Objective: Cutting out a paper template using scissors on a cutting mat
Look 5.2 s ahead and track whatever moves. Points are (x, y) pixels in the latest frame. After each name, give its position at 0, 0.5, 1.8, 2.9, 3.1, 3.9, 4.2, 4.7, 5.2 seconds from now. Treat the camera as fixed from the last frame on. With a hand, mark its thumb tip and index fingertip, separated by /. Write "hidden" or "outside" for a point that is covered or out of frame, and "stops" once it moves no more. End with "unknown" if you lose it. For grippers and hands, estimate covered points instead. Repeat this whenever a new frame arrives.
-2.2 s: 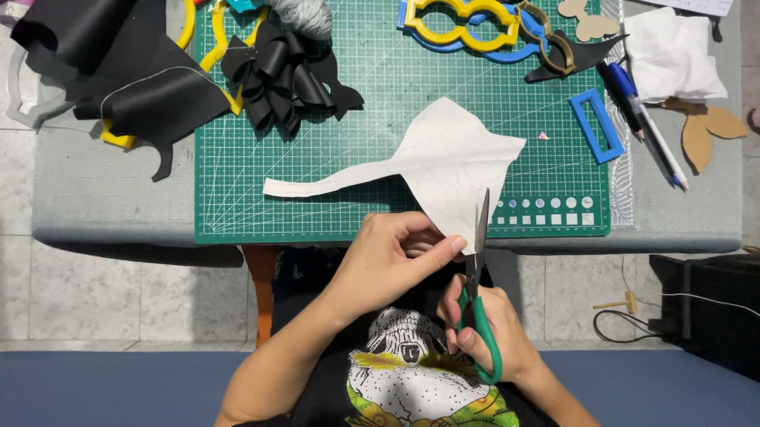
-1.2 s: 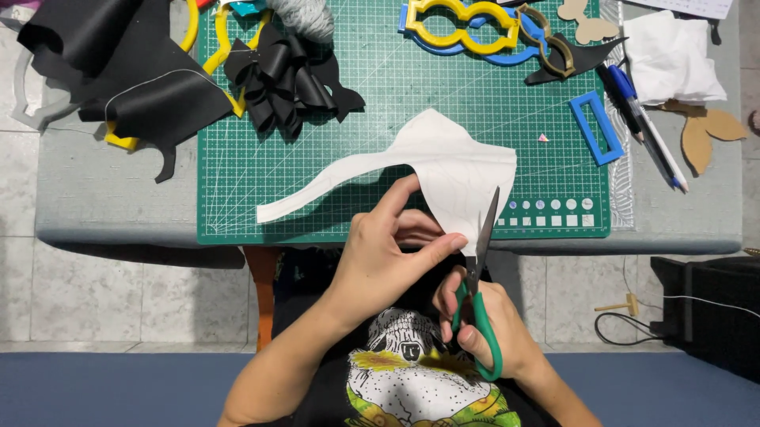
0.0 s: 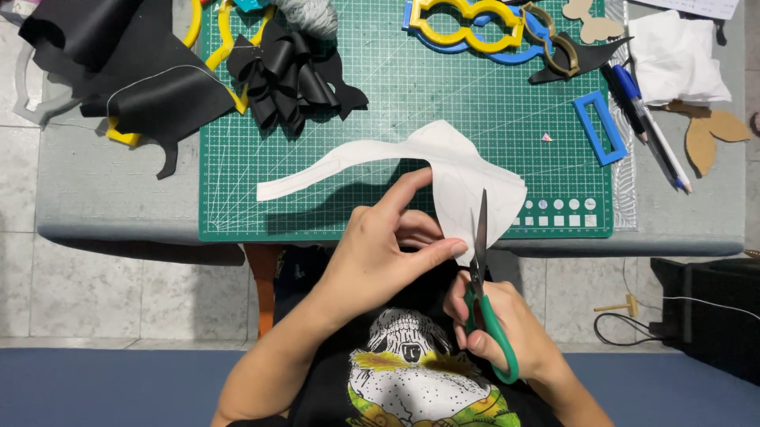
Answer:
green-handled scissors: (477, 282) (480, 287) (483, 283) (484, 285) (476, 289) (464, 297) (464, 297) (464, 294) (463, 289)
large white paper template: (461, 178) (466, 181) (467, 183) (465, 188) (456, 178) (447, 181) (447, 180) (450, 179) (437, 179)
left hand: (462, 250)/(446, 178) (458, 247)/(445, 175) (455, 260)/(453, 175) (444, 245)/(448, 179) (448, 251)/(435, 180) (447, 265)/(430, 193) (447, 264)/(429, 191) (447, 241)/(430, 194) (448, 249)/(421, 227)
right hand: (474, 335)/(463, 323) (475, 342)/(473, 328) (495, 345)/(492, 321) (486, 341)/(496, 322) (475, 344)/(477, 331) (453, 343)/(459, 331) (451, 342)/(461, 332) (450, 341)/(460, 332) (455, 337)/(447, 324)

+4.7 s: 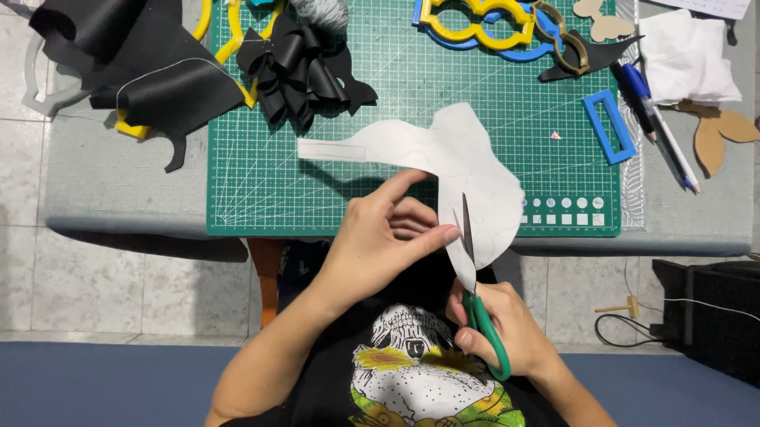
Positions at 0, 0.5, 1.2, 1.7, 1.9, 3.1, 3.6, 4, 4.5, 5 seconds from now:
large white paper template: (460, 172) (446, 171) (443, 174) (449, 177) (447, 179) (465, 181) (462, 183) (467, 187) (471, 192) (472, 195)
left hand: (456, 234)/(439, 187) (457, 242)/(430, 221) (454, 242)/(422, 224) (456, 245)/(427, 230) (454, 245)/(418, 235) (458, 237)/(436, 229) (451, 235)/(446, 245) (451, 236)/(444, 250) (453, 243)/(447, 259) (452, 245)/(447, 258)
right hand: (458, 334)/(466, 327) (463, 330)/(453, 318) (468, 329)/(461, 325) (474, 329)/(463, 320) (474, 332)/(470, 324) (465, 330)/(464, 321) (462, 330)/(456, 317) (467, 332)/(475, 324) (482, 334)/(476, 318) (483, 334)/(491, 320)

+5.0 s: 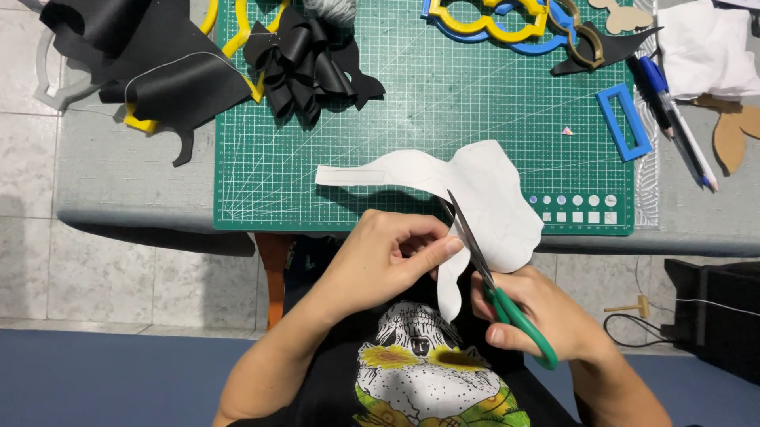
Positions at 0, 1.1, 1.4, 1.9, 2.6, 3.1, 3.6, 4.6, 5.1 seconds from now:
green-handled scissors: (489, 282) (486, 282) (475, 287) (473, 286) (492, 309) (479, 256) (453, 257) stops
large white paper template: (480, 193) (485, 191) (482, 191) (480, 191) (440, 183) (410, 176) (417, 190) (459, 198) (463, 198)
left hand: (459, 244)/(453, 256) (457, 238)/(457, 251) (458, 242)/(458, 256) (457, 243)/(456, 257) (408, 219)/(407, 221) (384, 211)/(385, 215) (408, 244)/(414, 249) (413, 218)/(407, 238) (414, 208)/(407, 228)
right hand: (489, 334)/(498, 320) (480, 335)/(489, 326) (467, 332)/(469, 329) (458, 326)/(469, 332) (518, 377)/(511, 358) (502, 306)/(520, 300) (485, 303)/(485, 302) (476, 321)/(464, 313) (460, 307)/(463, 303)

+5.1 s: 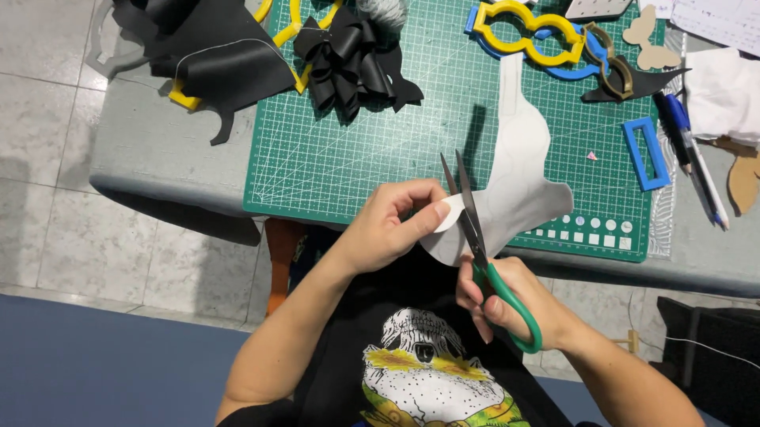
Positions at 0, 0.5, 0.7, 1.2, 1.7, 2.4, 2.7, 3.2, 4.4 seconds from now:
green-handled scissors: (480, 255) (467, 210) (531, 193) (593, 201) (597, 203) (523, 272) (528, 271) stops
large white paper template: (513, 196) (473, 156) stops
small wavy white paper cutout: hidden (387, 148) (456, 221) (514, 203) (525, 198) (537, 185) (544, 185) (542, 184) (525, 198)
left hand: (448, 207)/(437, 226) (396, 146)/(391, 158) (442, 221)/(439, 210) (506, 212)/(508, 179) (518, 220)/(513, 215) (530, 225)/(524, 227) (536, 229)/(527, 234) stops
right hand: (487, 304)/(481, 305) (458, 249)/(464, 260) (473, 242)/(477, 220) (528, 236)/(528, 234) (532, 225)/(533, 223) (510, 321)/(500, 310) (512, 319)/(500, 308) (506, 317)/(504, 309) (517, 316)/(497, 307)

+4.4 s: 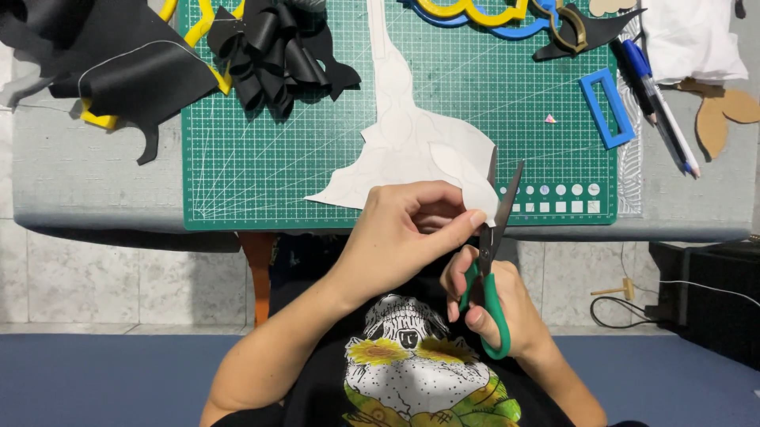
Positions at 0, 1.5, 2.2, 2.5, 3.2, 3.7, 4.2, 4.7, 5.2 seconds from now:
small wavy white paper cutout: (470, 183) (482, 175) (487, 184) (495, 178) (494, 195) (496, 200) (498, 204) (492, 207) (485, 207)
right hand: (471, 313)/(461, 298) (471, 308)/(471, 297) (477, 311)/(475, 300) (478, 311)/(477, 299) (480, 316)/(482, 302) (485, 321)/(474, 296) (482, 317)/(491, 301) (475, 315)/(483, 300) (463, 310)/(464, 289)

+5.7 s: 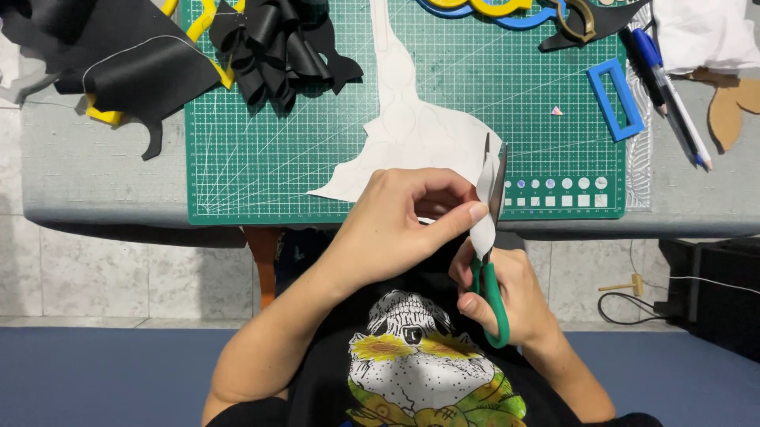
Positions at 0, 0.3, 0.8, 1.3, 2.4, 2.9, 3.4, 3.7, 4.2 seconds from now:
small wavy white paper cutout: (484, 202) (484, 208) (493, 208) (493, 211) (489, 217) (483, 222) (479, 223) (474, 226) (473, 227)
left hand: (481, 211)/(475, 215) (485, 202)/(473, 208) (485, 200)/(479, 199) (485, 202)/(482, 201) (487, 205)/(482, 207) (489, 207)/(479, 215) (485, 205)/(480, 207) (487, 208)/(480, 211) (485, 211)/(482, 221)
right hand: (462, 297)/(470, 287) (461, 299)/(469, 289) (467, 297)/(462, 284) (472, 296)/(466, 287) (471, 298)/(473, 290) (479, 302)/(471, 284) (475, 300)/(478, 292) (480, 305)/(472, 286) (480, 307)/(488, 292)

